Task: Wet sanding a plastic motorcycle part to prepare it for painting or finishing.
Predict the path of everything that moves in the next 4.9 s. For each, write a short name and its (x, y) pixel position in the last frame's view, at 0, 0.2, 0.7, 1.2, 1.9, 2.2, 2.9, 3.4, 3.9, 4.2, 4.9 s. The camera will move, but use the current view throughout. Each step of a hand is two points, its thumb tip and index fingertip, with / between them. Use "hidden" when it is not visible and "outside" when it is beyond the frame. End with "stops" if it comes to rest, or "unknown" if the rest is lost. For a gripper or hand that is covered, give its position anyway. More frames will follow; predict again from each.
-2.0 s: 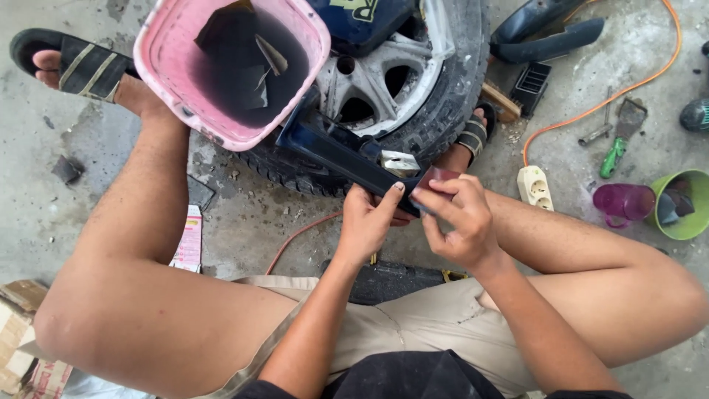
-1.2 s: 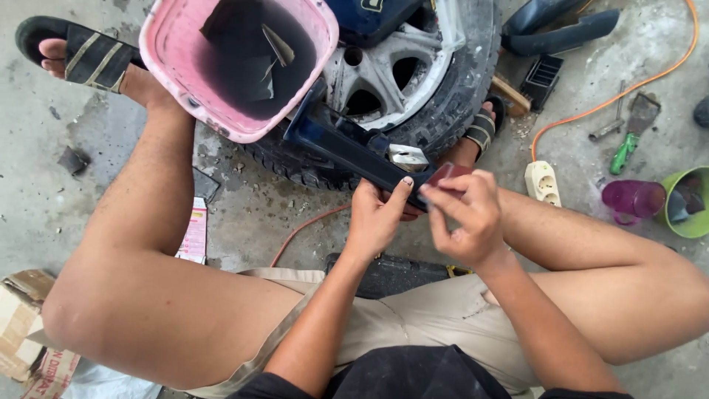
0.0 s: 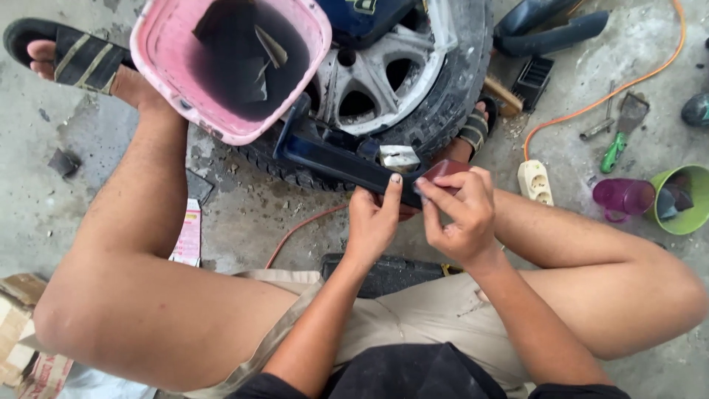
dark blue plastic motorcycle cover: (346, 163) (351, 163) (345, 162) (350, 169) (351, 163) (353, 167) (349, 158) (348, 136) (356, 129) stops
folded reddish-brown sandpaper: (443, 173) (442, 174) (436, 169) (447, 171) (462, 183) (450, 173) (448, 182) (442, 182) (432, 173) (430, 172) (437, 195)
left hand: (394, 180)/(393, 188) (396, 178)/(400, 190) (396, 177)/(400, 190) (396, 179)/(401, 191) (395, 177)/(398, 184) (397, 177)/(398, 184) (395, 173)/(391, 180) (396, 169)/(379, 160) (387, 163)/(373, 152) (386, 168)/(374, 151) (386, 170)/(374, 147)
right hand: (426, 192)/(414, 183) (422, 195)/(412, 187) (427, 188)/(417, 178) (425, 191)/(416, 182) (457, 177)/(458, 178) (425, 174)/(435, 171) (419, 180)/(434, 181) (418, 179)/(434, 186) (403, 170)/(419, 177) (406, 177)/(424, 187) (409, 185)/(430, 196)

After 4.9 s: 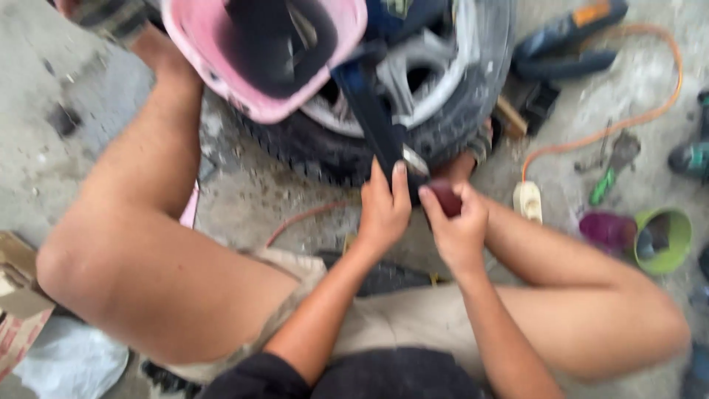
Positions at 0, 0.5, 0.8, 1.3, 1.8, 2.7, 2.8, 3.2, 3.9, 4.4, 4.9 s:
dark blue plastic motorcycle cover: (377, 124) (376, 128) (373, 124) (374, 130) (373, 124) (367, 117) (360, 121) (362, 118) (381, 130) (392, 127) (395, 124)
folded reddish-brown sandpaper: (444, 197) (440, 180) (441, 180) (440, 183) (444, 194) (433, 190) (425, 187) (421, 173) (462, 187) (438, 187) (430, 196)
left hand: (398, 166)/(387, 142) (399, 171)/(387, 148) (396, 171)/(384, 147) (396, 168)/(390, 150) (396, 160)/(392, 142) (387, 158)/(385, 141) (385, 159)/(387, 151) (382, 158)/(389, 158) (389, 159)/(394, 156) (414, 165)/(404, 151) (417, 162)/(406, 144)
right hand: (417, 184)/(437, 198) (413, 181)/(435, 190) (414, 184)/(434, 192) (412, 176)/(431, 188) (416, 179)/(436, 189) (408, 182)/(422, 184) (406, 181)/(419, 187) (404, 164)/(421, 170) (470, 188)/(475, 175) (435, 206)/(421, 200) (439, 206)/(422, 202)

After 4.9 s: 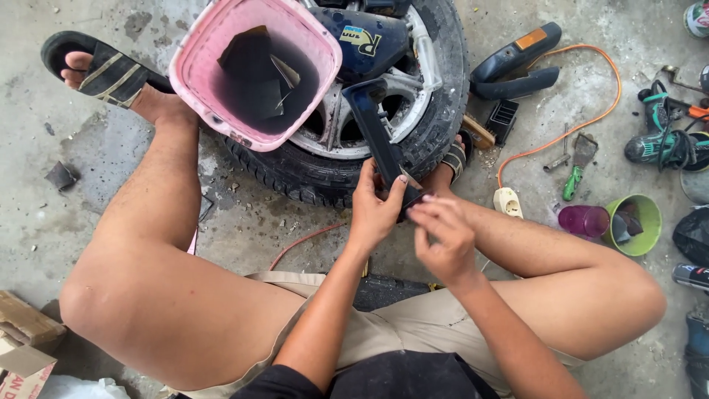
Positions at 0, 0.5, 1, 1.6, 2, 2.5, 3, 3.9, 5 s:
dark blue plastic motorcycle cover: (378, 144) (379, 142) (377, 145) (377, 151) (371, 149) (375, 142) (365, 115) outside (17, 219)
folded reddish-brown sandpaper: (417, 204) (422, 188) (424, 203) (417, 212) (474, 186) (423, 193) (465, 151) (121, 287) (189, 244)
left hand: (401, 175)/(389, 161) (404, 178)/(391, 161) (402, 173)/(387, 153) (400, 179)/(388, 165) (394, 179)/(382, 166) (402, 173)/(389, 160) (406, 161)/(382, 134) (39, 324)/outside (89, 232)/(89, 212)
right hand: (425, 212)/(410, 210) (428, 207)/(414, 202) (431, 208)/(419, 201) (429, 213)/(415, 205) (469, 198)/(463, 187) (426, 205)/(412, 199) (475, 170)/(469, 165) (175, 288)/(129, 297) (238, 256)/(192, 259)

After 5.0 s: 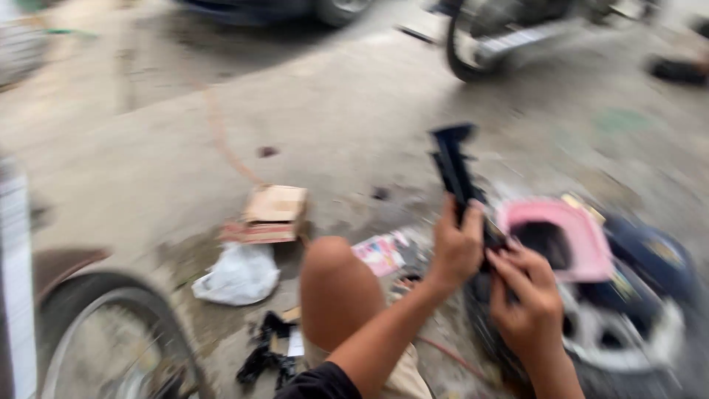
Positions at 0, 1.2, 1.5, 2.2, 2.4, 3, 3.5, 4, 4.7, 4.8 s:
dark blue plastic motorcycle cover: (463, 188) (617, 257) (644, 287) (619, 311) (622, 307) (617, 309) (613, 308) (611, 302) stops
folded reddish-brown sandpaper: (497, 246) (625, 325) (649, 360) (630, 372) (623, 370) (633, 363) (626, 365) (625, 371) (623, 352) (625, 355)
left hand: (474, 210)/(475, 206) (632, 279)/(619, 273) (652, 312)/(644, 312) (628, 323)/(613, 315) (637, 321)/(610, 311) (626, 319)/(628, 313) (623, 315)/(628, 312) (619, 314)/(626, 312) (611, 314)/(618, 313) (615, 315)/(619, 314)
right hand: (501, 272)/(494, 251) (619, 337)/(620, 321) (636, 362)/(642, 347) (629, 379)/(622, 366) (628, 379)/(619, 366) (628, 368)/(622, 352) (624, 365)/(620, 349) (611, 368)/(616, 351) (608, 362)/(611, 340) (606, 368)/(610, 346)

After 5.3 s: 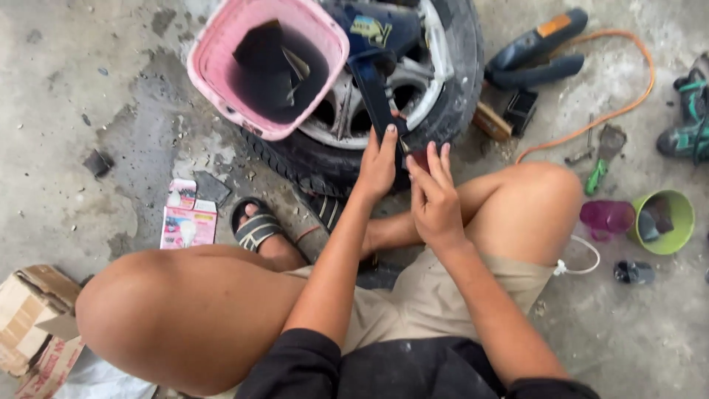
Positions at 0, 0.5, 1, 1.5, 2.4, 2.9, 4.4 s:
dark blue plastic motorcycle cover: (381, 113) (382, 114) (381, 115) (382, 112) (380, 107) (382, 109) (147, 118)
folded reddish-brown sandpaper: (419, 161) (422, 167) (422, 182) (420, 164) (417, 158) (418, 161) (209, 208)
left hand: (394, 130)/(401, 118) (391, 125)/(398, 111) (392, 124)/(399, 110) (392, 130)/(398, 116) (391, 121)/(400, 108) (391, 120)/(398, 106) (137, 123)/(158, 100)
right hand: (418, 186)/(408, 166) (417, 183)/(408, 161) (420, 194)/(410, 171) (417, 191)/(408, 170) (416, 182)/(407, 160) (418, 177)/(408, 156) (238, 232)/(201, 220)

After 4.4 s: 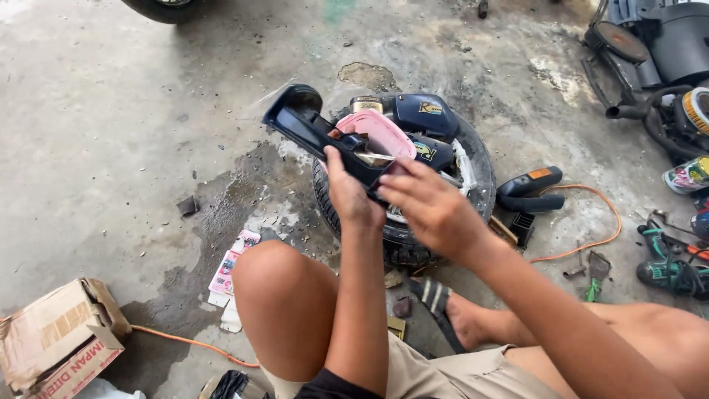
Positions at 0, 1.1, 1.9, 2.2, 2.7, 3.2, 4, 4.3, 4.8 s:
dark blue plastic motorcycle cover: (330, 144) (305, 72) (325, 78) (321, 90) (338, 102) (340, 98) (371, 82) (374, 80) (363, 76)
folded reddish-brown sandpaper: (393, 173) (384, 105) (378, 101) (381, 117) (439, 93) (406, 110) (445, 99) (456, 103) (445, 109)
left hand: (327, 145)/(338, 137) (335, 53)/(304, 61) (336, 78)/(337, 67) (314, 74)/(332, 72) (309, 85)/(330, 82) (314, 83)/(336, 83) (321, 77)/(349, 82) (325, 78)/(351, 82) (326, 74)/(356, 78)
right hand: (402, 191)/(384, 180) (396, 111)/(380, 102) (386, 132)/(373, 120) (386, 126)/(373, 123) (445, 104)/(436, 108) (418, 123)/(409, 112) (446, 112)/(436, 103) (459, 116)/(453, 108) (444, 123)/(447, 109)

